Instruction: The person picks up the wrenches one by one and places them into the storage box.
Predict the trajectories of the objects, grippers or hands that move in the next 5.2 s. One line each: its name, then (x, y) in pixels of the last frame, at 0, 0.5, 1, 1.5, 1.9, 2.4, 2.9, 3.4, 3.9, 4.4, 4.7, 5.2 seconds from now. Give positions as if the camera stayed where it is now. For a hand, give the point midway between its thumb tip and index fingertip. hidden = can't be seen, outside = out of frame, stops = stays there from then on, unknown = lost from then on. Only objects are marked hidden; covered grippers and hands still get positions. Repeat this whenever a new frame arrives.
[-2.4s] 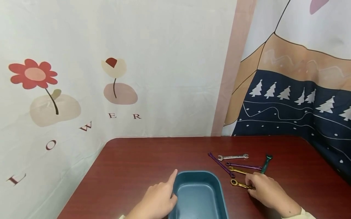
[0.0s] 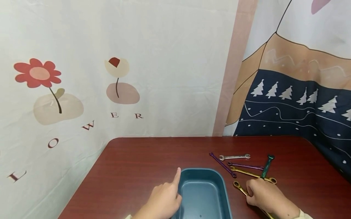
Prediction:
gold ratchet wrench: (252, 200) (252, 201) (252, 201) (250, 203) (251, 203) (252, 202) (253, 201) (253, 200) (249, 194) (248, 188) (245, 191) (242, 192)
right hand: (245, 199) (244, 200) (247, 205) (247, 208) (249, 207) (250, 205) (250, 205) (250, 203) (245, 194) (243, 188) (239, 188) (236, 192)

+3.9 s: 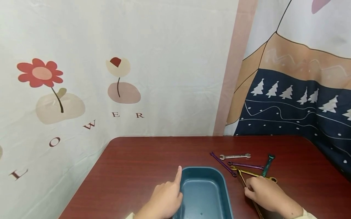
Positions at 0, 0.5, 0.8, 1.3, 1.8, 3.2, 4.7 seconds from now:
gold ratchet wrench: (249, 193) (248, 187) (245, 190) (241, 191) (241, 193) (232, 195) (214, 195)
right hand: (245, 193) (243, 187) (239, 188) (236, 191) (235, 193) (226, 197) (208, 198)

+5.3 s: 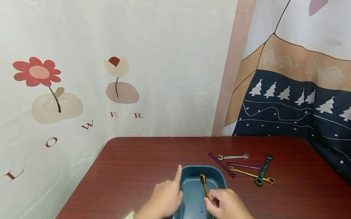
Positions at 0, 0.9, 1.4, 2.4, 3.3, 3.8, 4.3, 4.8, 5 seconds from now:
gold ratchet wrench: (208, 200) (203, 206) (202, 208) (204, 212) (203, 214) (203, 211) stops
right hand: (204, 205) (200, 212) (202, 216) (205, 218) outside stops

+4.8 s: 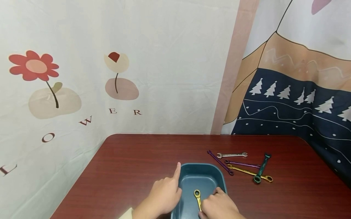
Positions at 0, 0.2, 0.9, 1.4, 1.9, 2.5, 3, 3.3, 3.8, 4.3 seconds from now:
right hand: (201, 218) (201, 218) (193, 206) (197, 199) (205, 188) (216, 176) (223, 170) (232, 165) (245, 163) (255, 169)

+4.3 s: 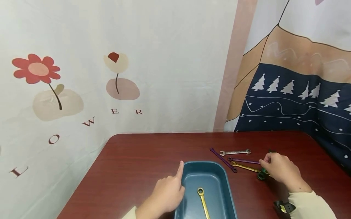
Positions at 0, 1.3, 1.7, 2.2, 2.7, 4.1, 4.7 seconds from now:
right hand: (259, 166) (262, 175) stops

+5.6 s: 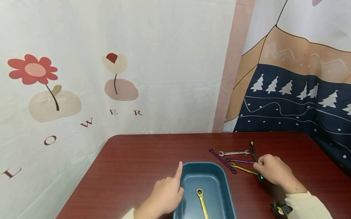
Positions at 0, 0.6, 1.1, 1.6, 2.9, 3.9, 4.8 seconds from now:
green ratchet wrench: (256, 160) (254, 159) (252, 159) (248, 160) (235, 172) (219, 189) (201, 198)
right hand: (254, 170) (252, 168) (250, 168) (246, 169) (235, 182) (218, 198) (204, 210)

